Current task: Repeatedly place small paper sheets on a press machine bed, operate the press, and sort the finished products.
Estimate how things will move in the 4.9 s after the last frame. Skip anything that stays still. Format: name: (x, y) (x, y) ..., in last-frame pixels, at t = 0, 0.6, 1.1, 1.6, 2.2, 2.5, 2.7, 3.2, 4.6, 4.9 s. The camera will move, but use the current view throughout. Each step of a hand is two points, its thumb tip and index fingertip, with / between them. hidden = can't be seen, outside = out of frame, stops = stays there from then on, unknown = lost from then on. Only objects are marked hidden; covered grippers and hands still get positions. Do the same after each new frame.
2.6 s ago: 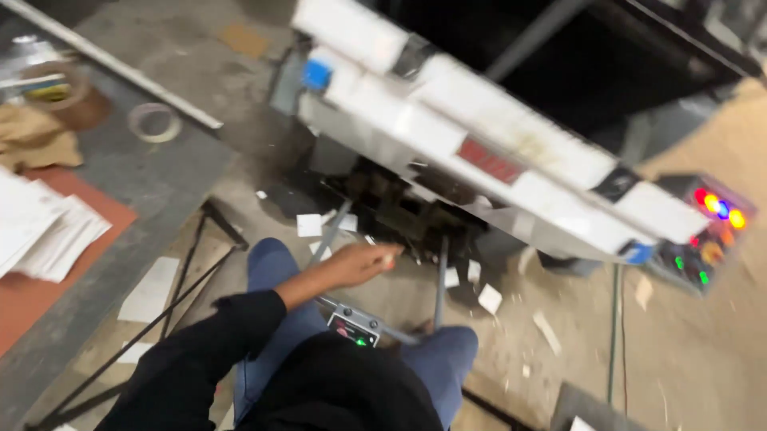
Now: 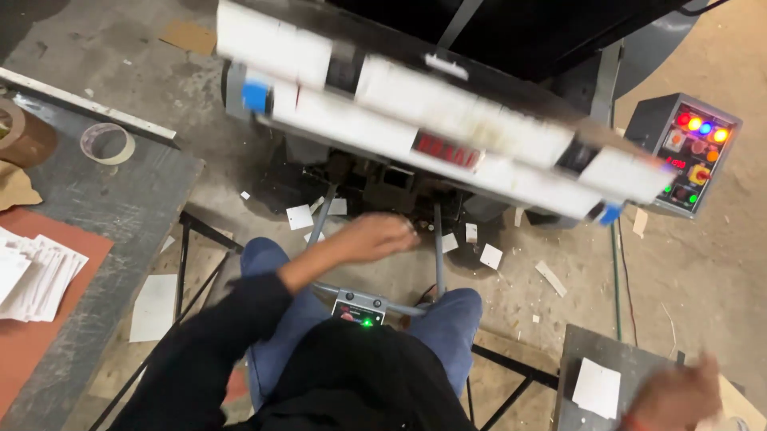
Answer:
small white paper card: (446, 66) (316, 232) outside hidden hidden hidden hidden hidden hidden hidden
small white paper card: hidden (412, 163) (424, 84) hidden hidden hidden (427, 132) (294, 237) hidden hidden
small white paper card: (597, 388) (597, 388) (597, 388) (597, 388) (625, 398) (592, 319) (548, 213) (406, 163) hidden hidden
small white paper card: hidden hidden hidden hidden hidden (590, 374) (590, 374) (590, 374) (603, 407) (552, 338)
left hand: (405, 244)/(404, 238) (310, 258)/(319, 244) (23, 335)/(10, 319) (312, 289)/(309, 286) (355, 277)/(356, 275) (376, 266)/(380, 261) (447, 210)/(454, 206) (283, 259)/(289, 246) (352, 279)/(351, 282) (356, 273)/(357, 272)

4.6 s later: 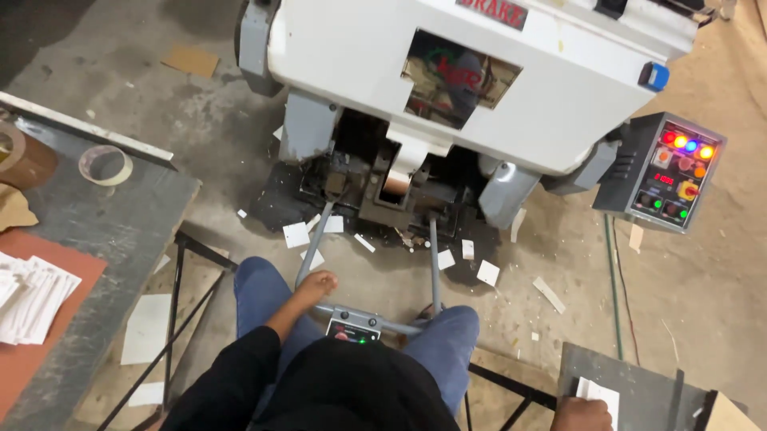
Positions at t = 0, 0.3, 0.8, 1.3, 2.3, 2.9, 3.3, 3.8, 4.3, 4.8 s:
small white paper card: hidden hidden (384, 176) (43, 254) hidden hidden hidden hidden hidden hidden
small white paper card: (598, 400) (538, 330) (414, 186) (387, 136) hidden hidden (396, 159) (116, 220) outside hidden
small white paper card: hidden (580, 374) (580, 374) (580, 374) (592, 384) (511, 278) (430, 172) (379, 137) hidden hidden
left hand: (338, 284)/(338, 287) (337, 275)/(339, 275) (404, 229)/(402, 192) (83, 276)/(73, 264) (336, 314)/(335, 308) (354, 269)/(356, 265) (413, 210)/(409, 182) (128, 257)/(129, 248) (25, 321)/(14, 312) (312, 306)/(311, 304)
right hand: (580, 401)/(582, 414) (621, 397)/(624, 397) (425, 211)/(422, 191) (383, 152)/(394, 142) (577, 383)/(589, 388) (636, 391)/(638, 387) (450, 206)/(444, 186) (396, 161)/(396, 152) (515, 208)/(515, 198) (581, 384)/(591, 394)

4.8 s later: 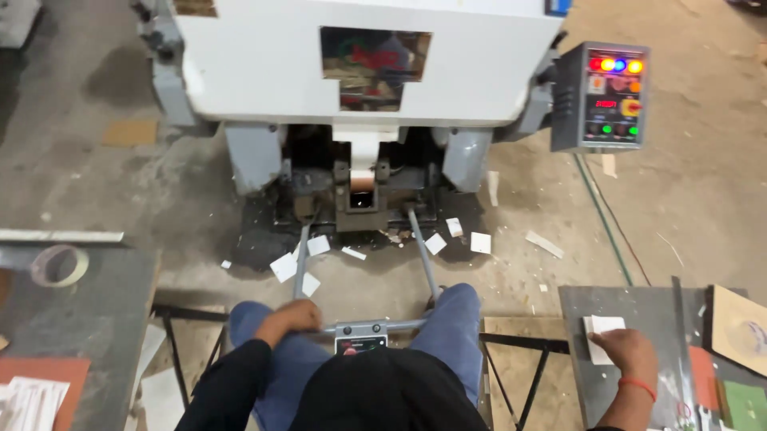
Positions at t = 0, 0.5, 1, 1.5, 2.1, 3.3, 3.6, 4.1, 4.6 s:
small white paper card: hidden hidden (344, 153) (151, 307) hidden hidden hidden hidden hidden
small white paper card: (604, 336) (616, 324) (411, 157) (344, 172) hidden (345, 88) (351, 168) (81, 309) hidden
small white paper card: hidden hidden (588, 333) (588, 333) (588, 333) (639, 258) (391, 169) (340, 142) hidden
left hand: (316, 327)/(315, 326) (332, 302)/(336, 299) (382, 195)/(374, 167) (160, 323)/(162, 318) (130, 367)/(128, 356) (343, 244)/(350, 224) (376, 212)/(363, 177) (111, 335)/(93, 330) (86, 376)/(79, 365)
right hand: (593, 334)/(605, 341) (611, 330)/(613, 334) (438, 191)/(431, 166) (358, 186)/(355, 171) (498, 232)/(496, 222) (646, 291)/(644, 276) (415, 199)/(407, 177) (347, 160)/(352, 147) (484, 192)/(483, 182)

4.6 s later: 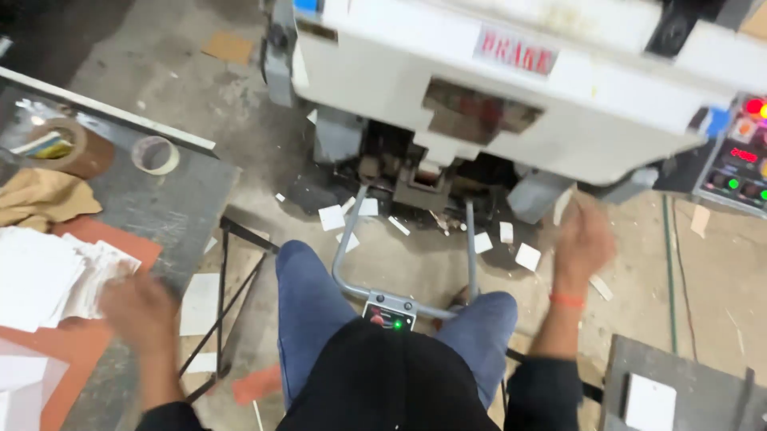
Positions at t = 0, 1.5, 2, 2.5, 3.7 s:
small white paper card: hidden (444, 133) (223, 214) (28, 268) hidden
small white paper card: (650, 402) (509, 160) (435, 135) hidden hidden
small white paper card: hidden (637, 364) (637, 364) (637, 364) (699, 323)
left hand: (155, 283)/(152, 272) (460, 180)/(458, 161) (215, 241)/(221, 233) (110, 295)/(91, 283) (396, 252)/(392, 250)
right hand: (576, 222)/(577, 211) (512, 195)/(509, 175) (435, 156)/(437, 141) (548, 163)/(551, 149) (675, 384)/(685, 372)

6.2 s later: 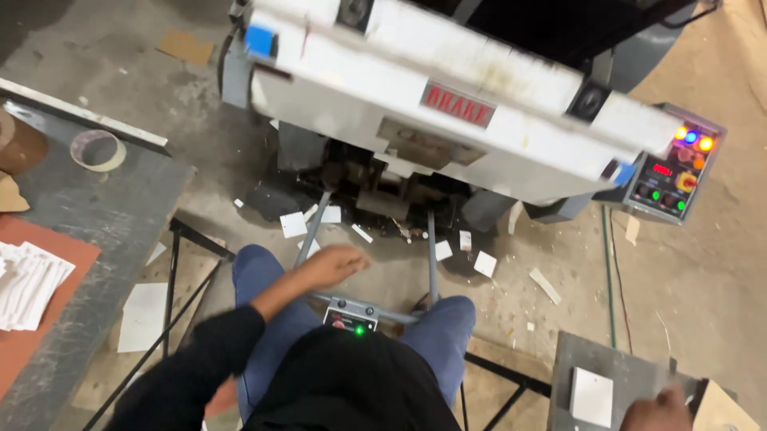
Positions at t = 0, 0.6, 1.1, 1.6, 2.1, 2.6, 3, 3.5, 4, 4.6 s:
small white paper card: hidden (355, 228) outside hidden hidden hidden hidden hidden hidden hidden
small white paper card: (663, 376) (403, 170) (426, 88) hidden hidden hidden (405, 154) (103, 224) outside hidden
small white paper card: (592, 396) (592, 396) (592, 396) (592, 396) (589, 391) (633, 344) (418, 164) (387, 133) hidden hidden
small white paper card: hidden hidden hidden hidden hidden (569, 378) (569, 378) (569, 378) (569, 378) (586, 411)
left hand: (360, 267)/(366, 265) (344, 263)/(356, 240) (12, 312)/(8, 294) (226, 261)/(223, 252) (341, 301)/(338, 298) (354, 280)/(364, 276) (413, 208)/(408, 174) (103, 257)/(101, 245) (41, 298)/(32, 288) (340, 300)/(338, 293)
right hand: (652, 408)/(656, 391) (406, 193)/(400, 176) (420, 93)/(429, 81) (569, 365)/(581, 380) (579, 401)/(582, 408) (629, 383)/(638, 369) (445, 195)/(439, 181) (403, 155)/(403, 142) (514, 191)/(515, 179) (583, 410)/(587, 415)

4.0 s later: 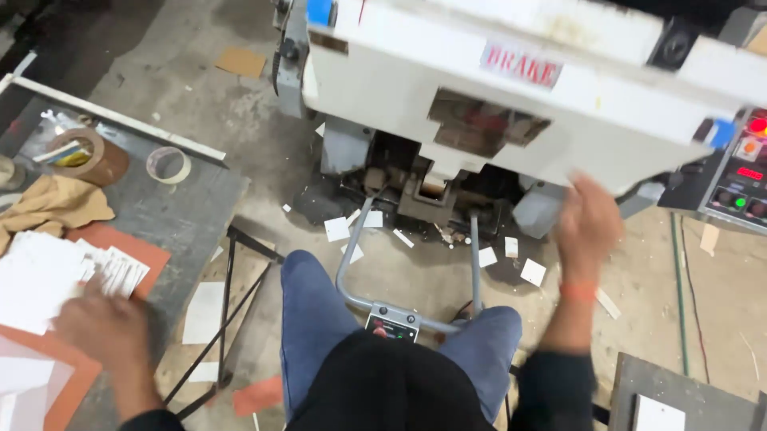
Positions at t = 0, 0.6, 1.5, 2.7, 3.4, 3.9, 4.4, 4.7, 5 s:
small white paper card: (660, 415) (650, 422) (512, 180) hidden hidden (474, 115) (337, 222) (35, 231) (31, 253)
small white paper card: hidden hidden (648, 410) (648, 410) (679, 412) (680, 314) (437, 148) (440, 100) hidden
left hand: (121, 301)/(113, 292) (384, 302)/(382, 295) (462, 205)/(462, 181) (206, 252)/(207, 247) (386, 298)/(388, 289) (455, 229)/(457, 226) (340, 246)/(347, 234) (77, 262)/(79, 249) (89, 292)/(85, 276)
right hand: (574, 193)/(575, 181) (644, 420)/(648, 426) (516, 214)/(516, 190) (615, 347)/(635, 362) (629, 404)/(650, 414) (656, 334)/(655, 328) (448, 176)/(440, 159) (439, 120)/(451, 116) (546, 123)/(547, 107)

